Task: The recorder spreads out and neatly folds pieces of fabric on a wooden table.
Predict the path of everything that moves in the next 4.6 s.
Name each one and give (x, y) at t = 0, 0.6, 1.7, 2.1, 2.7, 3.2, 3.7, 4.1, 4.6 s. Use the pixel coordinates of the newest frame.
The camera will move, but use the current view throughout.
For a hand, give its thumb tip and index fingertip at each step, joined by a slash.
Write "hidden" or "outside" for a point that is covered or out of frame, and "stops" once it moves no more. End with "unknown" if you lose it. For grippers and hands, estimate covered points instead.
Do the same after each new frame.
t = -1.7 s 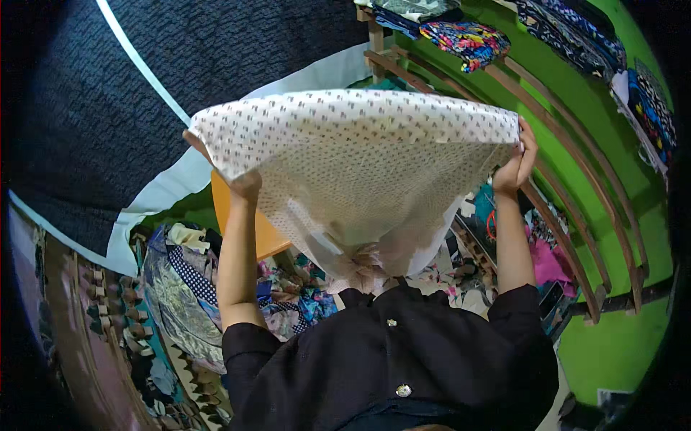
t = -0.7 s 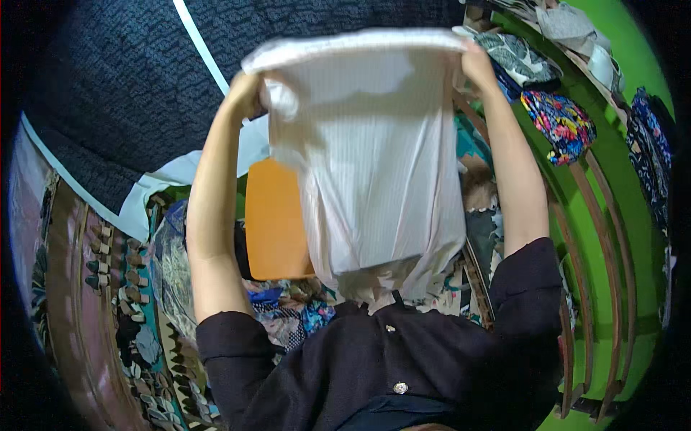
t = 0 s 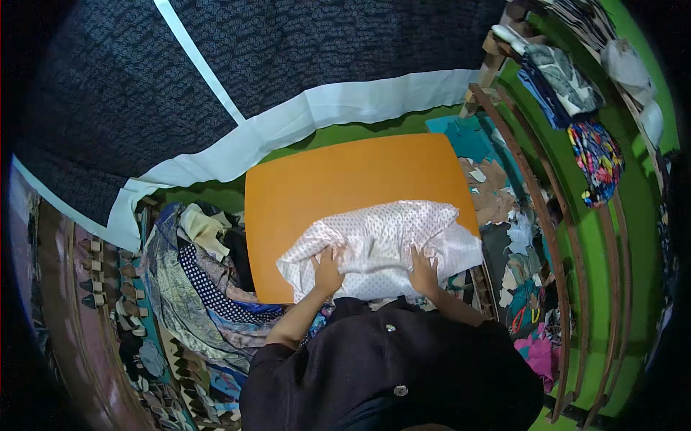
pale pink dotted satin fabric: (380, 245) (356, 199) (359, 199) (354, 188) (350, 193) (357, 182) (360, 199) (349, 212) (351, 215)
left hand: (344, 268)/(343, 248) (327, 192)/(324, 170) (342, 212)/(341, 194) (318, 191)/(311, 173) (329, 233)/(322, 215) (309, 180)/(306, 163) (312, 213)/(301, 194) (335, 270)/(314, 258) (291, 242)/(285, 229)
right hand: (412, 267)/(415, 246) (368, 199)/(377, 173) (369, 259)/(385, 237) (362, 199)/(367, 177) (372, 196)/(372, 181) (349, 229)/(360, 207) (366, 169)/(366, 173) (406, 254)/(410, 244) (396, 263)/(400, 242)

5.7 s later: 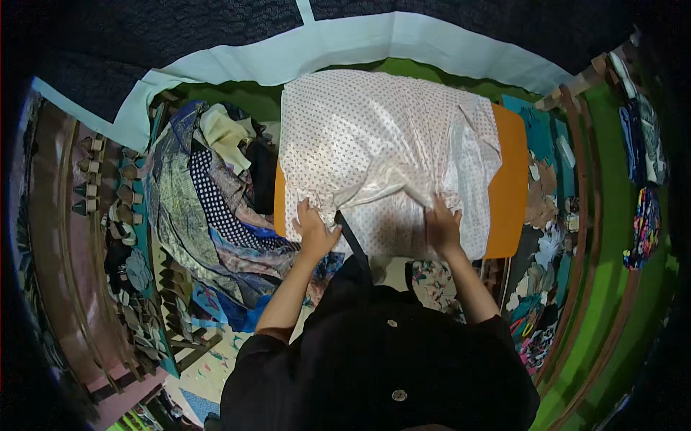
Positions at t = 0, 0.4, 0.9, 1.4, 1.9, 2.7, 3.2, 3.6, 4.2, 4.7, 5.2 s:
pale pink dotted satin fabric: (387, 156) (390, 170) (391, 190) (388, 181) (388, 164) (402, 145) (392, 170) (394, 173) (395, 167) (396, 163) (415, 169)
left hand: (340, 231)/(317, 209) (325, 214)/(317, 192) (317, 190)/(305, 168) (326, 257)/(320, 236) (329, 192)/(331, 165) (307, 19)/(313, 21) (266, 207)/(260, 179) (319, 242)/(313, 217) (325, 178)/(322, 152) (316, 120)/(319, 105) (252, 158)/(253, 122)
right hand: (426, 215)/(434, 195) (428, 225)/(429, 211) (461, 205)/(465, 191) (441, 261)/(446, 245) (436, 209)/(454, 188) (500, 85)/(515, 64) (501, 220)/(498, 201) (447, 250)/(447, 235) (454, 192)/(467, 177) (480, 146)/(480, 143) (550, 185)/(549, 166)

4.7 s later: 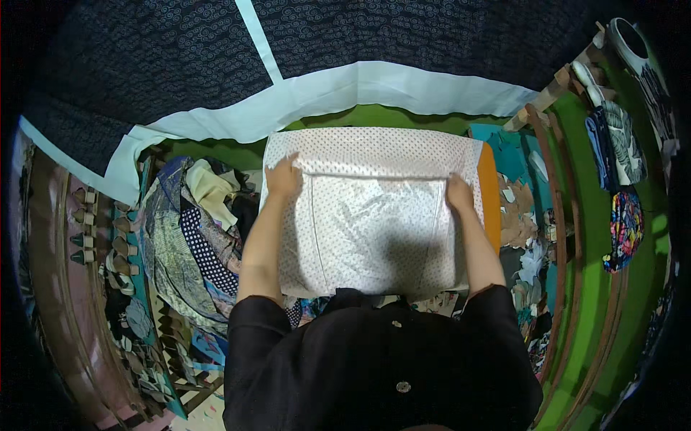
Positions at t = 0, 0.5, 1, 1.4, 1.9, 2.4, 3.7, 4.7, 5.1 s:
pale pink dotted satin fabric: (373, 205) (377, 216) (379, 217) (381, 211) (382, 204) (377, 206) (380, 198) (362, 200) (356, 205)
left hand: (295, 170)/(297, 156) (238, 215)/(235, 184) (310, 275)/(308, 253) (304, 242)/(303, 218) (285, 205)/(290, 192) (257, 223)/(258, 204) (260, 228)/(256, 227) (240, 234)/(240, 235) (232, 243)/(231, 241)
right hand: (452, 178)/(453, 175) (515, 209)/(513, 191) (444, 274)/(442, 261) unknown

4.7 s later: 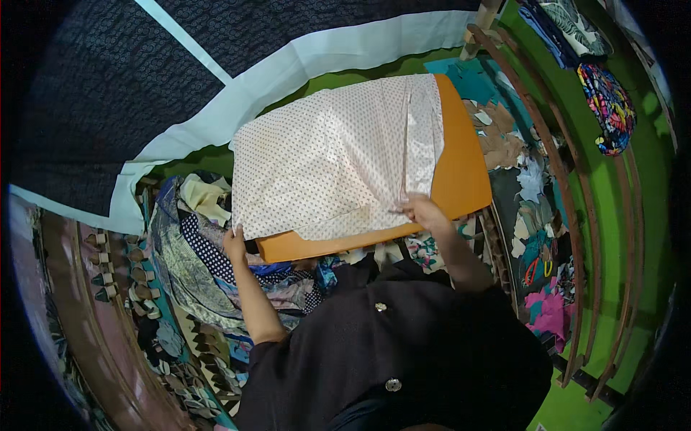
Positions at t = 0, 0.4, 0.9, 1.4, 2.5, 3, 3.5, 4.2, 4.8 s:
pale pink dotted satin fabric: (337, 162) (335, 169) (341, 171) (346, 187) (345, 261) (324, 341) (333, 343) (344, 353) (372, 345)
left hand: (239, 227)/(240, 228) (236, 238)/(235, 237) (252, 245)/(251, 249) (273, 274)/(275, 272) (347, 364)/(346, 360) (314, 390)/(309, 384) (335, 406)/(333, 402) (219, 344)/(220, 336) (184, 309)/(191, 304)
right hand: (398, 205)/(399, 202) (418, 228)/(430, 219) (421, 226)/(428, 227) (451, 223)/(447, 214) (386, 355)/(389, 352) (329, 401)/(326, 399) (350, 353)/(346, 347) (503, 276)/(505, 272) (567, 274)/(570, 266)

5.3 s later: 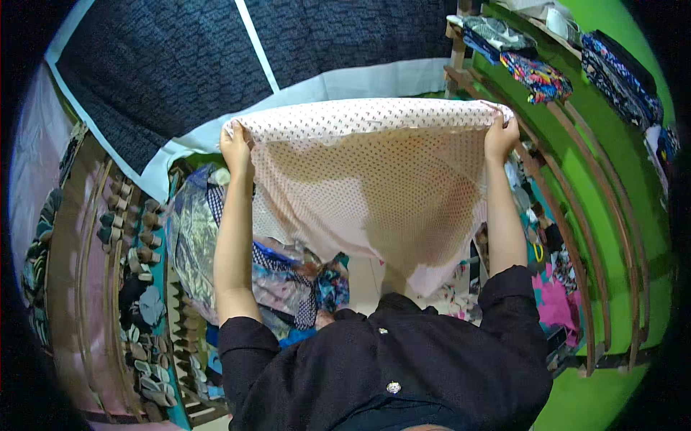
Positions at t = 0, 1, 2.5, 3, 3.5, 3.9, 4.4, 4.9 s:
pale pink dotted satin fabric: (369, 183) (350, 109) (358, 129) (365, 140) (369, 131) (373, 137) (373, 127) (369, 129)
left hand: (234, 121)/(241, 127) (277, 79)/(265, 81) (326, 114)/(323, 107) (354, 164)/(347, 153) (352, 150)/(347, 139) (354, 184)/(346, 169) (325, 179)/(330, 166) (348, 167)/(343, 160)
right hand: (499, 114)/(501, 115) (412, 69)/(416, 65) (379, 108)/(380, 98) (388, 160)/(387, 147) (402, 162)/(399, 150) (437, 188)/(429, 173) (473, 165)/(471, 152) (392, 166)/(383, 157)

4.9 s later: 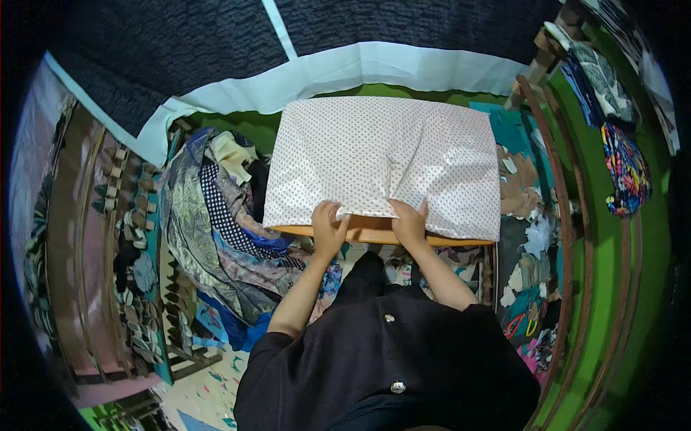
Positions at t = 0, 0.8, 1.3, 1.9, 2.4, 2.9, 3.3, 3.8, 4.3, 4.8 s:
pale pink dotted satin fabric: (383, 164) (379, 172) (380, 172) (382, 167) (384, 164) (392, 160) (396, 162) (388, 166) (347, 176) (330, 190)
left hand: (342, 214)/(337, 204) (256, 234)/(259, 228) (302, 224)/(276, 218) (336, 240)/(348, 226) (325, 229)/(334, 217) (298, 209)/(301, 186) (294, 208)/(295, 182) (309, 208)/(315, 186) (302, 224)/(302, 209) (249, 266)/(246, 249)
right hand: (399, 217)/(391, 202) (425, 242)/(414, 231) (442, 241)/(437, 229) (455, 242)/(459, 223) (461, 251)/(462, 243) (478, 240)/(484, 231) (490, 249)/(502, 242) (337, 235)/(359, 196) (354, 211)/(346, 205) (386, 207)/(380, 198)

